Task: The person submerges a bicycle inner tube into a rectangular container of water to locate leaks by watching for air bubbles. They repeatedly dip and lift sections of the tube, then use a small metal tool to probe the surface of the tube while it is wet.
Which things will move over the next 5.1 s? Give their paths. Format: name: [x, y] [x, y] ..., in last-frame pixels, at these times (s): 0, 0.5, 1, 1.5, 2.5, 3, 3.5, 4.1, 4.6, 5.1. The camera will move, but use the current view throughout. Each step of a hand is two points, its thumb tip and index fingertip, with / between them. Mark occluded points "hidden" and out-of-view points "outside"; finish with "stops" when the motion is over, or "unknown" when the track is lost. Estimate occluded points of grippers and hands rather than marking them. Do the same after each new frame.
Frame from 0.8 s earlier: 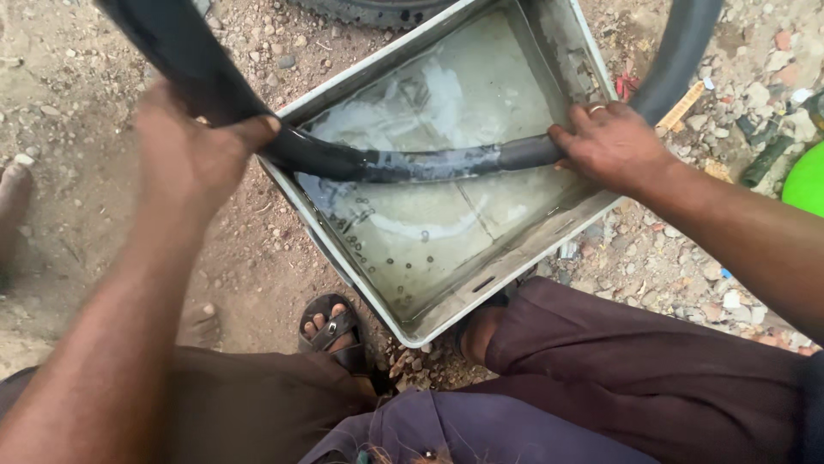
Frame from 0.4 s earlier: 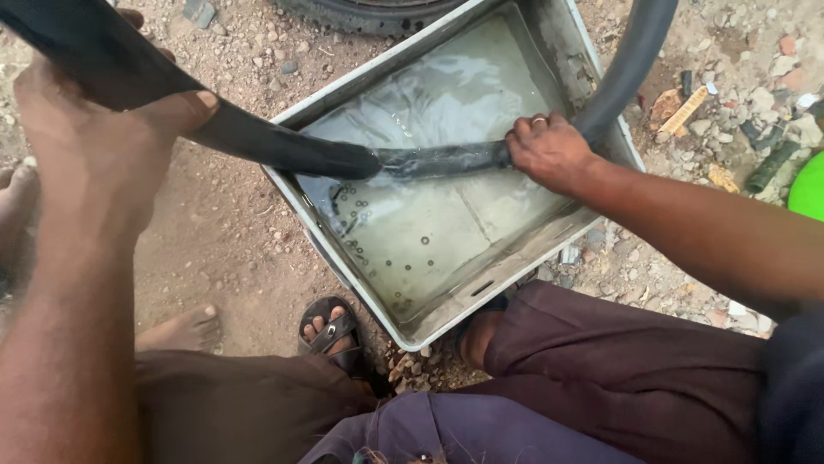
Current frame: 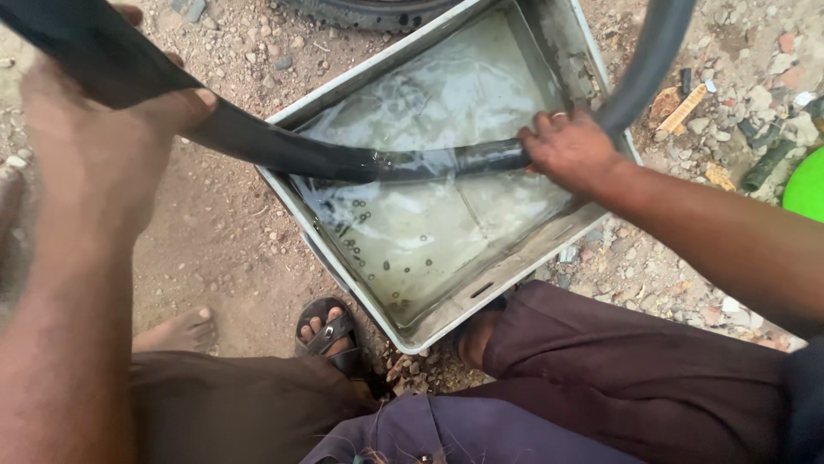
black bicycle inner tube: [412, 165] [417, 173] [367, 153] [387, 184] [408, 180] [408, 172] [379, 157] [417, 155] [445, 160] [451, 161]
left hand: [201, 102]/[144, 36] [234, 111]/[192, 65] [43, 35]/[23, 34] [221, 96]/[183, 86] [297, 132]/[240, 112] [306, 135]/[264, 121] [189, 106]/[176, 89] [274, 128]/[245, 123] [259, 134]/[234, 127] [257, 129]/[243, 125]
right hand: [530, 171]/[529, 134] [549, 174]/[548, 134] [492, 155]/[485, 114] [500, 188]/[487, 144] [534, 170]/[535, 129] [519, 163]/[522, 123] [463, 161]/[466, 123] [474, 162]/[472, 120] outside outside

